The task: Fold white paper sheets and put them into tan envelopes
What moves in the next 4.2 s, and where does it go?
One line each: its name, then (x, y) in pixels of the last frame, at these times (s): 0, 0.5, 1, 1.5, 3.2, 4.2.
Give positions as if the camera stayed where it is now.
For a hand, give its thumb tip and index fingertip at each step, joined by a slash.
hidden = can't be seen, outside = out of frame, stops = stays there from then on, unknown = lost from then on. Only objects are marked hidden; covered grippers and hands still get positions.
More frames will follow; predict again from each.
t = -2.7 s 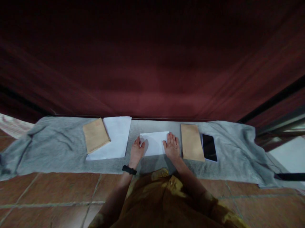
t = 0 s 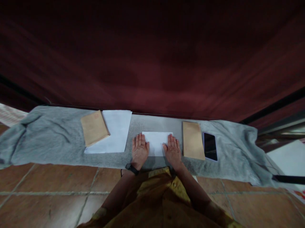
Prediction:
left hand: (148, 143)/(144, 135) (158, 143)/(159, 135) (154, 141)/(153, 133) (147, 143)/(144, 134) (172, 162)/(179, 155) (153, 150)/(148, 140)
right hand: (164, 145)/(169, 136) (163, 142)/(164, 135) (160, 141)/(162, 133) (165, 141)/(168, 134) unknown

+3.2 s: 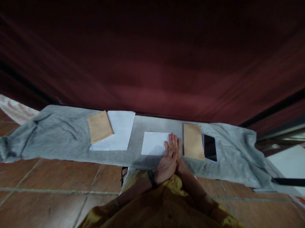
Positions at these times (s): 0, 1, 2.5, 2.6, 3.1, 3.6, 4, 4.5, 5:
left hand: (173, 161)/(179, 154) (154, 149)/(149, 140) (157, 146)/(157, 138) (159, 149)/(159, 141) (158, 144)/(158, 136) (164, 137)/(163, 130) (165, 134)/(164, 127) (157, 141)/(157, 133) (155, 156)/(156, 146)

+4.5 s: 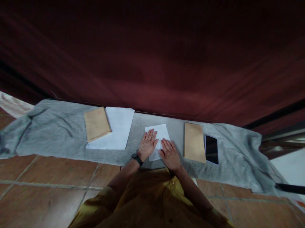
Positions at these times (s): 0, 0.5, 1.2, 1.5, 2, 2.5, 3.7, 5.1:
left hand: (157, 140)/(157, 132) (154, 156)/(155, 146) (151, 159)/(158, 152) (151, 158)/(157, 151) (147, 158)/(151, 157) (147, 149)/(147, 142) (157, 150)/(159, 142) (164, 151)/(162, 141)
right hand: (160, 151)/(160, 142) (162, 160)/(159, 151) (166, 157)/(163, 149) (167, 156)/(164, 149) (174, 156)/(169, 148) (170, 151)/(169, 152) (165, 152)/(162, 144) (165, 153)/(169, 142)

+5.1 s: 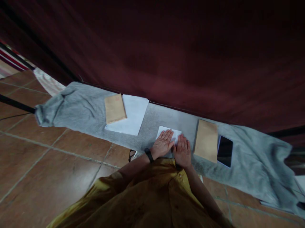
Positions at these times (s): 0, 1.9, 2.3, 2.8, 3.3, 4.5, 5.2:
folded white paper sheet: (168, 137) (168, 136) (171, 134) (176, 129) (168, 134) (166, 136) (167, 137)
right hand: (174, 145)/(179, 136) (175, 140)/(180, 132) (168, 143)/(172, 132) (178, 133)/(172, 130) (179, 141)/(177, 140) (172, 153)/(174, 143) (175, 155)/(174, 147)

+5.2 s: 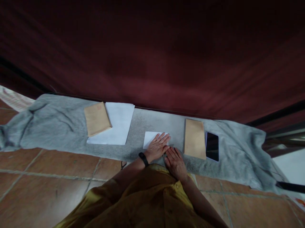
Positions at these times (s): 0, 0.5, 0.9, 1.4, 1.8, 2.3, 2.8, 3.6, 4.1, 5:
left hand: (169, 147)/(171, 139) (169, 149)/(170, 138) (160, 144)/(159, 134) (153, 143)/(153, 133) (152, 143)/(149, 132) (152, 142)/(150, 132) (158, 145)/(156, 134) (169, 143)/(169, 134) (166, 143)/(166, 133) (156, 144)/(159, 134)
right hand: (166, 159)/(164, 151) (169, 158)/(165, 151) (169, 158)/(165, 150) (157, 146)/(156, 137) (161, 144)/(165, 134) (163, 144)/(167, 135) (166, 144)/(167, 135) (166, 153)/(163, 146) (167, 153)/(164, 145) (157, 146)/(157, 137)

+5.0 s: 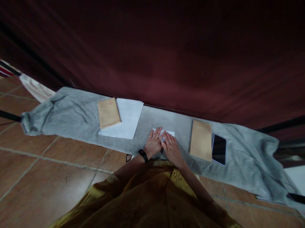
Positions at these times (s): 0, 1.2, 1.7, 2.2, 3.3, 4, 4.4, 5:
folded white paper sheet: (163, 139) (163, 138) (162, 138) (162, 138) (162, 138) (164, 139) (170, 135) (165, 139)
left hand: (163, 142)/(165, 131) (157, 138)/(156, 128) (175, 146)/(176, 138) (175, 144)/(176, 135) (157, 132)/(157, 129) (160, 132)/(157, 133) (161, 136)/(160, 133) (156, 138)/(156, 129)
right hand: (164, 144)/(164, 134) (167, 148)/(169, 138) (168, 154)/(168, 145) (171, 156)/(170, 147) (174, 155)/(170, 148) (167, 153)/(168, 140) unknown

